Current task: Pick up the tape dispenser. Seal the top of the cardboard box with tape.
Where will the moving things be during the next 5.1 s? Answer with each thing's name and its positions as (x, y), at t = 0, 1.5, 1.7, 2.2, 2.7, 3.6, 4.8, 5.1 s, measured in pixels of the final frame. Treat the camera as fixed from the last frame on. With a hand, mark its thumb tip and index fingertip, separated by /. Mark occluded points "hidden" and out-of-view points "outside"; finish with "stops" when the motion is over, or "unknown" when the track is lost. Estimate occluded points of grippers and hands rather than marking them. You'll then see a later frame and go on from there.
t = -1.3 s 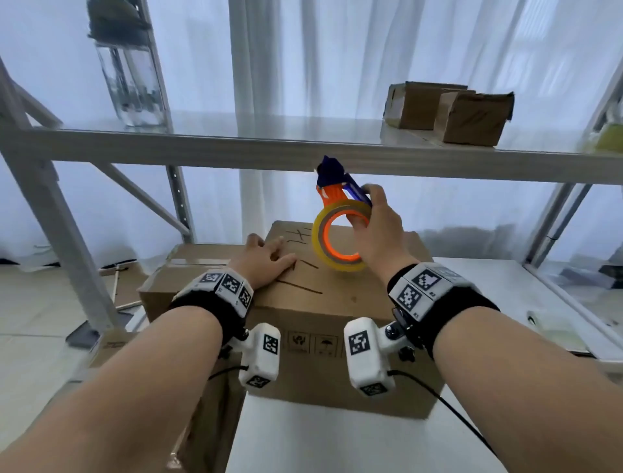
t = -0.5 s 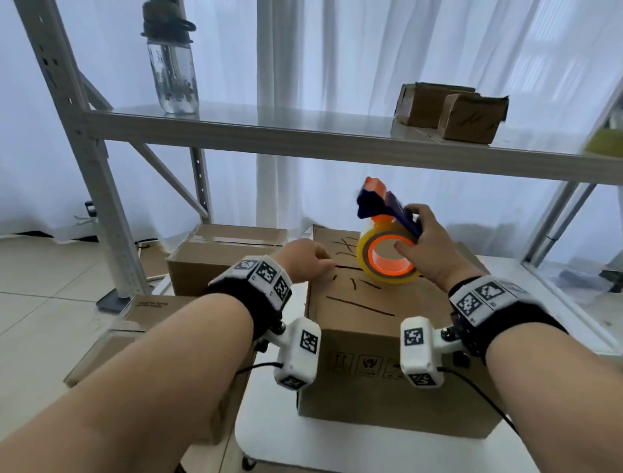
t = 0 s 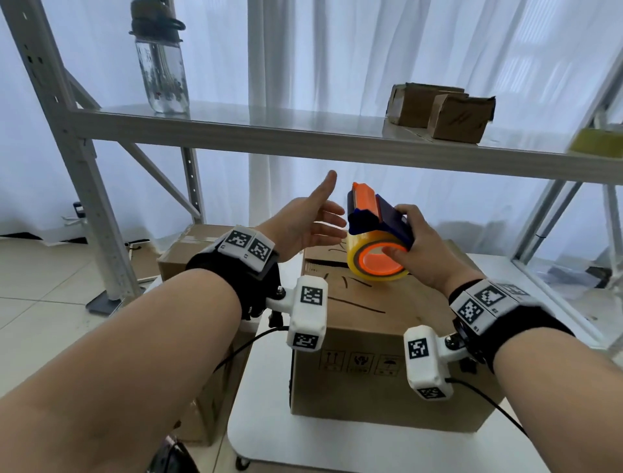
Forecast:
orange and blue tape dispenser: (376, 234) (365, 229) (360, 222) (363, 247) (353, 252) stops
left hand: (333, 174)/(345, 214) (312, 200)/(308, 205) (301, 205)/(297, 212) (265, 226)/(258, 245) (265, 250)/(254, 268) (288, 277)/(270, 290) (289, 221)/(312, 268) (299, 253)/(310, 306)
right hand: (384, 249)/(388, 214) (335, 232)/(343, 172) (331, 227)/(330, 167) (340, 258)/(334, 211) (333, 264)/(324, 220) stops

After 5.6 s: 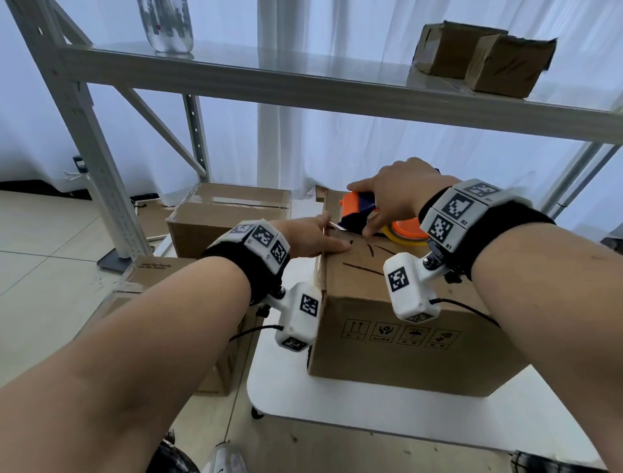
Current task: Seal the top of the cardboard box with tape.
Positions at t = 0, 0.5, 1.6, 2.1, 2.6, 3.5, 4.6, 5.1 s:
orange and blue tape dispenser: (382, 217) (384, 216) (409, 218) (411, 223) (406, 223) (414, 219) (449, 209) (431, 210)
left hand: (357, 251)/(333, 224) (348, 237)/(336, 210) (363, 248)/(347, 207) (363, 243)/(344, 206) (394, 258)/(361, 214) (371, 249)/(346, 216) (371, 236)/(344, 214) (348, 239)/(325, 215)
right hand: (358, 233)/(348, 182) (367, 229)/(359, 181) (393, 227)/(376, 185) (398, 234)/(376, 190) (398, 235)/(376, 192) (403, 233)/(381, 184) (481, 207)/(479, 220) (460, 204)/(456, 219)

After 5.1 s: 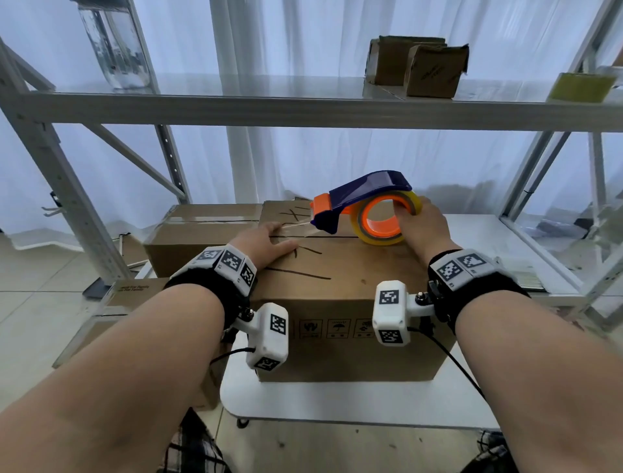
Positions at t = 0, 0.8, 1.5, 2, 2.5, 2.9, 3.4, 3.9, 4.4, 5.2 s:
orange and blue tape dispenser: (371, 207) (351, 206) (345, 211) (349, 216) (346, 219) (349, 217) (391, 212) (391, 219) (389, 220) (348, 216)
large cardboard box with marker scribbles: (347, 293) (347, 293) (347, 293) (347, 293) (347, 293) (347, 293) (326, 290) (342, 290) (346, 295) (297, 287)
left hand: (298, 241)/(279, 222) (342, 211)/(336, 186) (307, 252)/(280, 218) (315, 250)/(279, 219) (308, 255)/(268, 222) (325, 253)/(292, 222) (325, 253)/(291, 222) (358, 258)/(322, 226) (337, 253)/(292, 223) (313, 257)/(282, 219)
right hand: (394, 198)/(395, 213) (350, 206)/(338, 147) (348, 196)/(336, 183) (355, 200)/(330, 190) (352, 200)/(330, 191) (351, 197)/(327, 190) (389, 193)/(357, 178) (391, 202)/(363, 185) (395, 202)/(366, 183) (353, 203)/(333, 186)

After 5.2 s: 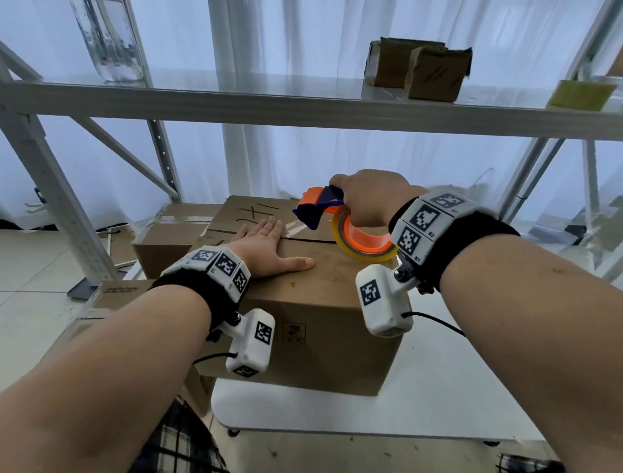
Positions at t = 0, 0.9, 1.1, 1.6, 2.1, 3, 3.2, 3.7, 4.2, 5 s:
orange and blue tape dispenser: (349, 219) (366, 222) (365, 223) (362, 225) (376, 221) (397, 227) (398, 227) (380, 226) (383, 225) (421, 238)
large cardboard box with marker scribbles: (300, 295) (301, 296) (301, 296) (297, 295) (297, 295) (297, 294) (294, 293) (276, 287) stops
left hand: (312, 261)/(280, 221) (314, 256)/(291, 225) (321, 259)/(293, 226) (334, 261)/(313, 227) (332, 259)/(312, 225) (371, 264)/(343, 232) (369, 265)/(342, 231) (350, 260)/(326, 225) (348, 256)/(318, 222) (350, 255)/(320, 224)
right hand: (354, 206)/(334, 188) (371, 208)/(340, 189) (371, 209)/(340, 192) (369, 207)/(337, 195) (380, 204)/(346, 188) (399, 207)/(366, 187) (397, 207)/(366, 190) (384, 205)/(359, 195) (389, 209)/(360, 194) (427, 225)/(396, 192)

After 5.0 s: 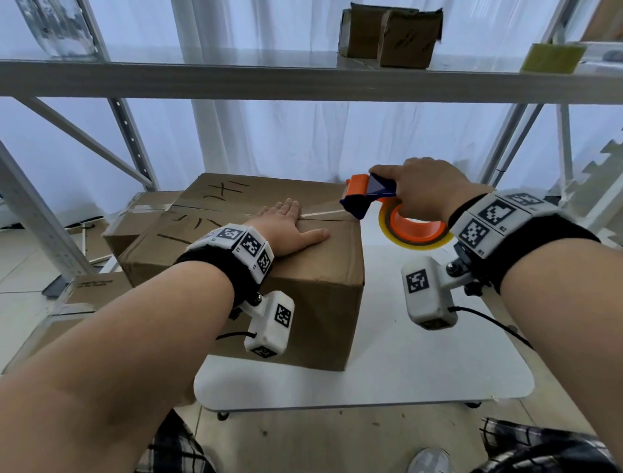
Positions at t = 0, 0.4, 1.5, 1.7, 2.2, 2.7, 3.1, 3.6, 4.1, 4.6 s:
orange and blue tape dispenser: (395, 209) (394, 207) (402, 208) (376, 210) (404, 235) (406, 236) (388, 258) (379, 290) (377, 289) (378, 283)
large cardboard box with marker scribbles: (253, 268) (255, 267) (259, 260) (244, 251) (245, 249) (245, 250) (247, 244) (262, 244) (265, 245) (265, 239)
left hand: (325, 231)/(295, 202) (328, 225)/(315, 203) (376, 252)/(334, 202) (343, 244)/(308, 196) (336, 238)/(314, 202) (340, 241)/(342, 206) (316, 243)/(329, 208) (314, 245)/(334, 211) (318, 245)/(336, 211) (315, 237)/(336, 207)
right hand: (400, 195)/(369, 163) (399, 191)/(368, 163) (404, 194)/(380, 169) (382, 200)/(367, 177) (413, 227)/(402, 201) (407, 237)/(400, 203) (386, 257)/(395, 226) (383, 293)/(397, 262) (370, 294)/(391, 263) (367, 288)/(390, 266)

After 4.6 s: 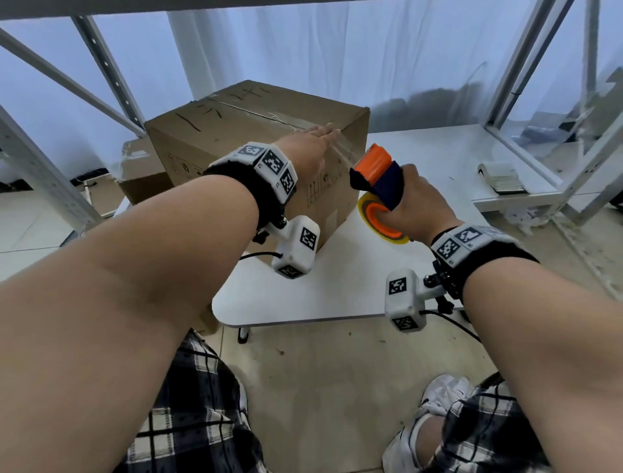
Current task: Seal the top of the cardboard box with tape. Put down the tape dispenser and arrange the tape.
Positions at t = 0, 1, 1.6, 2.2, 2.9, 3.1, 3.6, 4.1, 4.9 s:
orange and blue tape dispenser: (381, 192) (390, 220) (398, 246) (415, 224) (389, 221) stops
large cardboard box with marker scribbles: (265, 164) (268, 163) (275, 160) (303, 158) (301, 152) stops
left hand: (316, 158)/(336, 126) (318, 159)/(336, 123) (321, 159)/(340, 126) (322, 157)/(346, 118) (325, 159)/(336, 118) (320, 158)/(342, 125) (326, 154)/(344, 131) (331, 161)/(340, 123) (326, 163)/(342, 125)
right hand: (371, 206)/(394, 184) (376, 229)/(393, 210) (385, 247)/(385, 241) (413, 210)/(427, 228) (356, 139)/(363, 124) (335, 124)/(329, 110) (361, 152)/(362, 138) (352, 159)/(347, 151) (341, 174)/(333, 181)

